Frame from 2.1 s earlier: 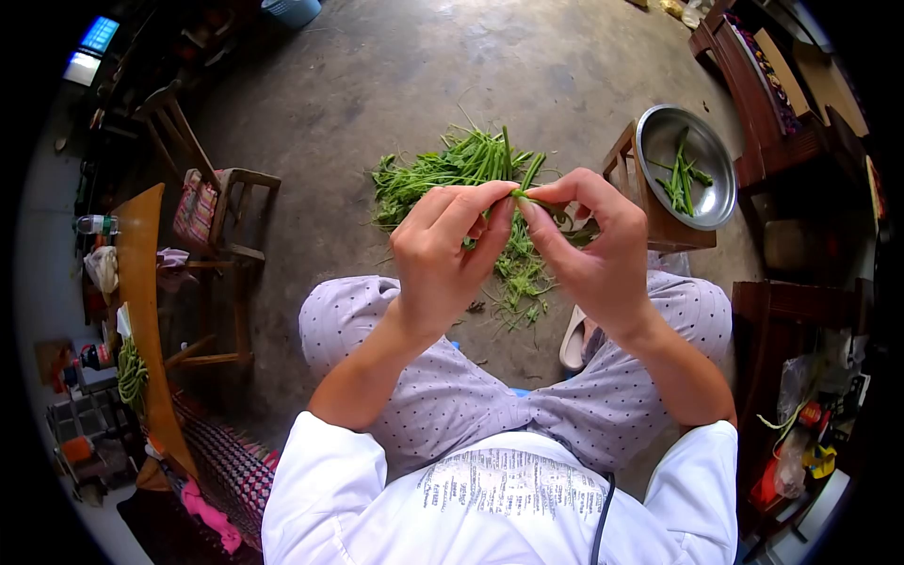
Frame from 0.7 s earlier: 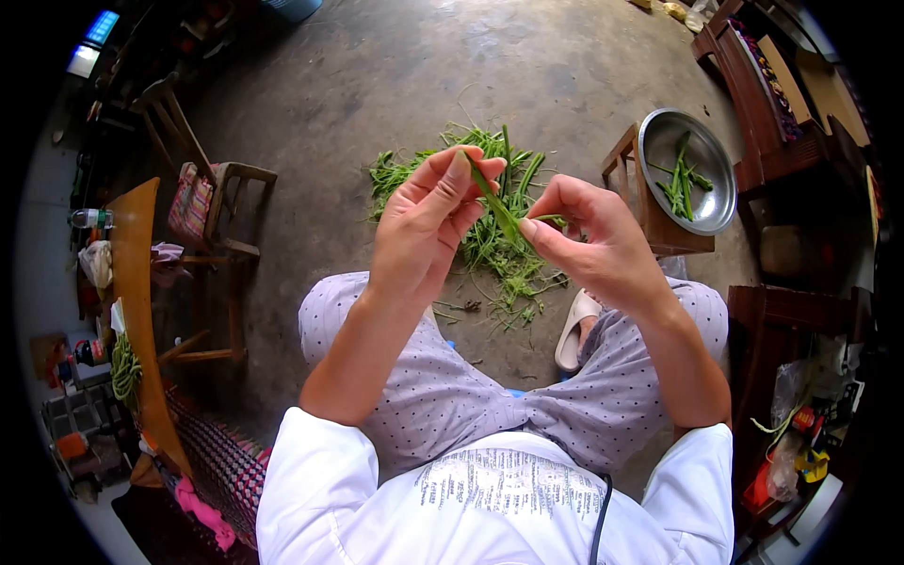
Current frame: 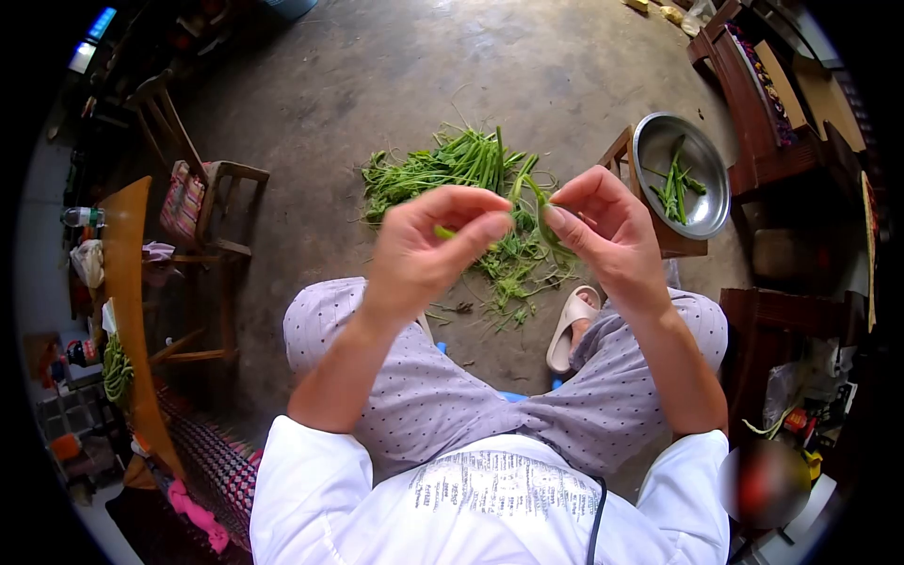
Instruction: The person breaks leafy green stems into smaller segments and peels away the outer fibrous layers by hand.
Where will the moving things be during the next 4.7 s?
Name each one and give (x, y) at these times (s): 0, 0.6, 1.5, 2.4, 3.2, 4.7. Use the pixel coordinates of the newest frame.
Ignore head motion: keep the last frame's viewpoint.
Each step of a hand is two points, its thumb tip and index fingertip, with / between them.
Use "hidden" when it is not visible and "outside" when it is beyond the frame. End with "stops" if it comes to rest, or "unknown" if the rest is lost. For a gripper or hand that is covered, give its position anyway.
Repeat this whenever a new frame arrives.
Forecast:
leafy green vine stem: (545, 219) (531, 249) (524, 242) (459, 205) (516, 232) (548, 205)
left hand: (502, 225)/(502, 205) (523, 235)/(528, 222) (517, 221)/(530, 211) (416, 165)/(434, 144) (489, 199)/(502, 179) (525, 244)/(535, 231)
right hand: (550, 215)/(555, 205) (545, 228)/(544, 208) (550, 224)/(552, 216) (539, 292)/(548, 287) (539, 253)/(531, 228) (573, 189)/(549, 187)

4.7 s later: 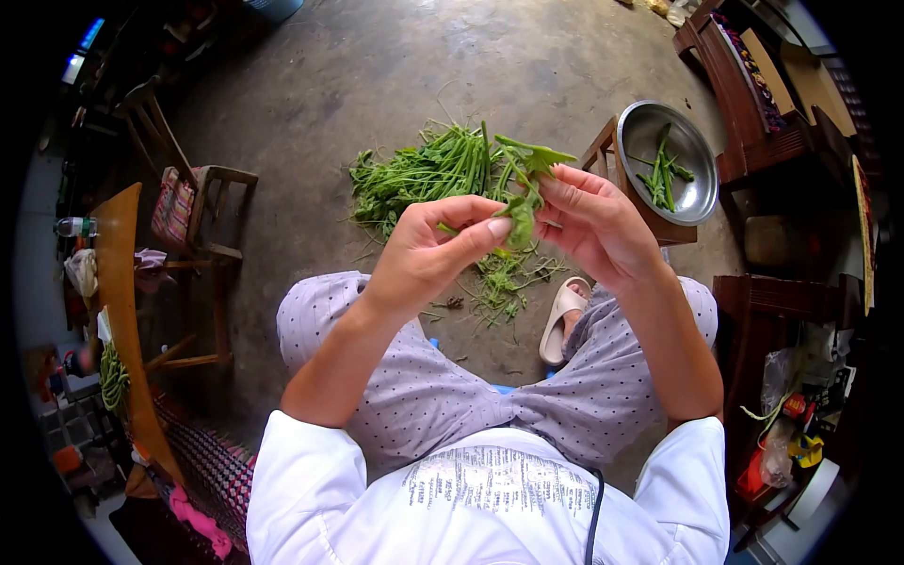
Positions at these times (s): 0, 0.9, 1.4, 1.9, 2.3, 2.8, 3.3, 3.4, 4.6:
leafy green vine stem: (525, 191) (486, 217) (504, 218) (504, 219) (502, 217) (507, 208) stops
left hand: (503, 229)/(513, 216) (473, 189)/(477, 171) (490, 201)/(495, 184) (488, 202)/(496, 189) (491, 202)/(496, 188) (490, 200)/(494, 183) (485, 196)/(489, 177) (485, 196)/(491, 180) (486, 201)/(491, 185)
right hand: (550, 173)/(527, 173) (520, 220)/(519, 212) (520, 210)/(523, 199) (523, 210)/(522, 196) (521, 212)/(522, 199) (529, 202)/(532, 197) stops

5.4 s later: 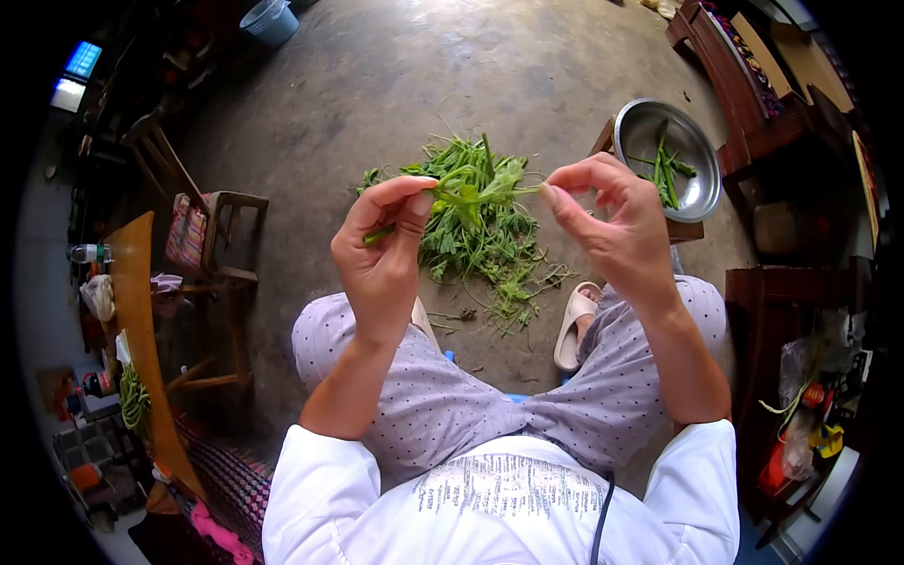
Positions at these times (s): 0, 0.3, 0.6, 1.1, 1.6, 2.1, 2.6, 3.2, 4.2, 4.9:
leafy green vine stem: (473, 194) (460, 190) (485, 207) (493, 209) (489, 213) (490, 213) (487, 212) (484, 205) (483, 220) (524, 251)
left hand: (425, 198)/(424, 181) (411, 193)/(411, 176) (451, 208)/(452, 189) (472, 219)/(473, 206) (468, 218)/(466, 205) unknown
right hand: (551, 195)/(554, 188) (605, 162)/(600, 160) (579, 194)/(569, 177) (511, 224)/(511, 212) (512, 221)/(512, 208) (507, 223)/(510, 210) (514, 216)/(515, 208) (541, 205)/(524, 192) (504, 227)/(498, 207) (534, 215)/(510, 228)

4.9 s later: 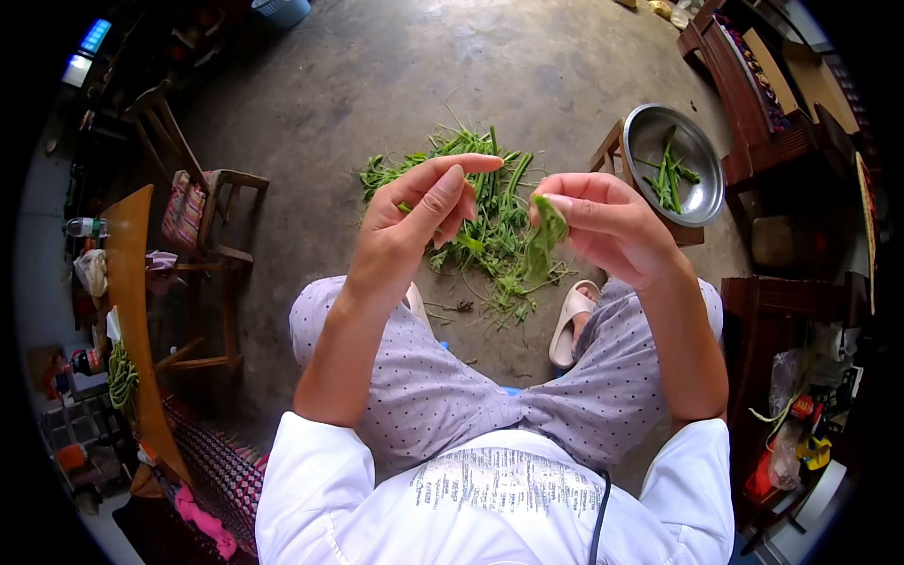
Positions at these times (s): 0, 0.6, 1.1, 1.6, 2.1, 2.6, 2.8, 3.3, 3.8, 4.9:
leafy green vine stem: (544, 234) (518, 232) (511, 241) (461, 231) (488, 243) (530, 236) (514, 251) (526, 249) (516, 242) (518, 225)
left hand: (465, 180)/(486, 157) (500, 211)/(519, 185) (497, 212)/(514, 211) (431, 191)/(458, 193) (481, 200)/(476, 217) (485, 202)/(488, 221) (491, 208)/(488, 227) (505, 220)/(499, 226) (485, 202)/(483, 216) (498, 197)/(491, 203)
right hand: (556, 199)/(530, 212) (538, 194)/(514, 202) (571, 177)/(542, 175) (524, 257)/(517, 229) (522, 228)/(523, 220) (533, 218)/(533, 211) (522, 236)/(527, 216) (522, 229)/(527, 217) (555, 210)/(556, 202) (525, 215)/(523, 207)

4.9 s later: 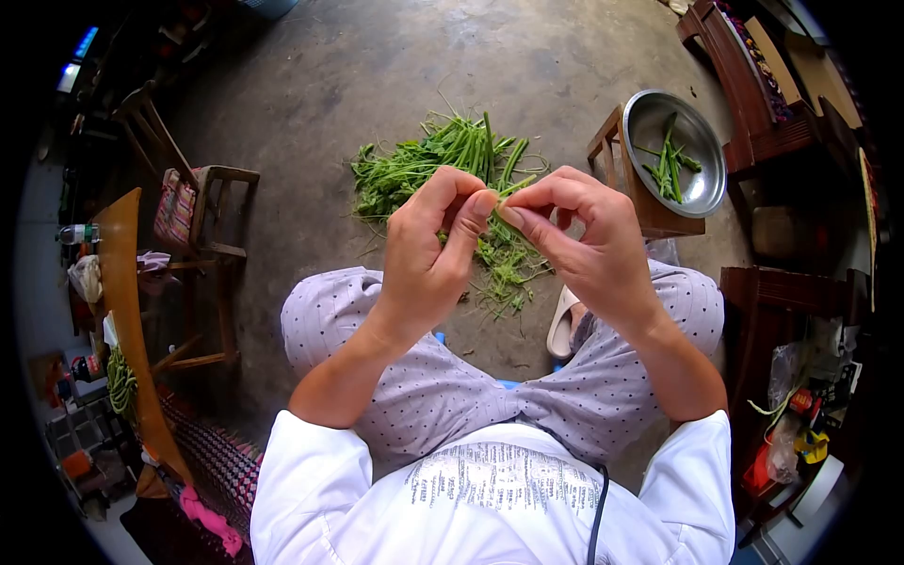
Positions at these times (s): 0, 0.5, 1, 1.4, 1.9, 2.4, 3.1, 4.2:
leafy green vine stem: (511, 226) (513, 237) (508, 235) (508, 232) (502, 226) (484, 217) (438, 202) (499, 211)
left hand: (489, 196)/(482, 201) (490, 199)/(479, 202) (490, 190)/(484, 193) (488, 192)/(480, 186) (490, 183)/(494, 181) (458, 166)/(471, 166) (412, 153)/(429, 148) (490, 193)/(494, 201)
right hand: (518, 215)/(517, 206) (513, 215)/(511, 207) (509, 210)/(506, 204) (507, 206)/(503, 202) (516, 198)/(510, 191) (523, 205)/(504, 201) (497, 275)/(494, 276) (510, 220)/(501, 223)

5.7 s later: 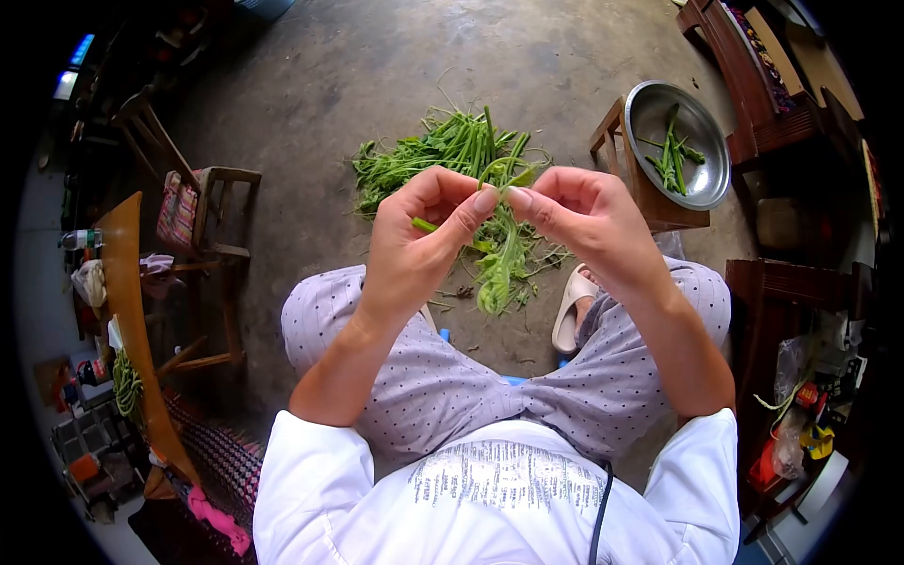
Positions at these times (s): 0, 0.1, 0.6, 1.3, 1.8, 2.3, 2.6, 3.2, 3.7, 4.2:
leafy green vine stem: (504, 226) (511, 224) (516, 224) (505, 235) (510, 237) (521, 233) (533, 226) (498, 189) (424, 176) (467, 181)
left hand: (490, 198)/(488, 195) (485, 197)/(485, 192) (485, 199)/(490, 195) (490, 203)/(490, 198) (491, 207)/(489, 200) (490, 205)/(488, 197) (492, 201)/(494, 196) (455, 164)/(454, 160) (380, 129)/(390, 128) (441, 145)/(446, 147)
right hand: (513, 204)/(515, 217) (514, 202)/(516, 206) (510, 213)/(507, 207) (508, 212)/(499, 218) (508, 216)/(501, 222) (509, 212)/(501, 218) (521, 206)/(505, 215) (563, 174)/(542, 180) (543, 220)/(543, 232) (540, 295)/(536, 282)

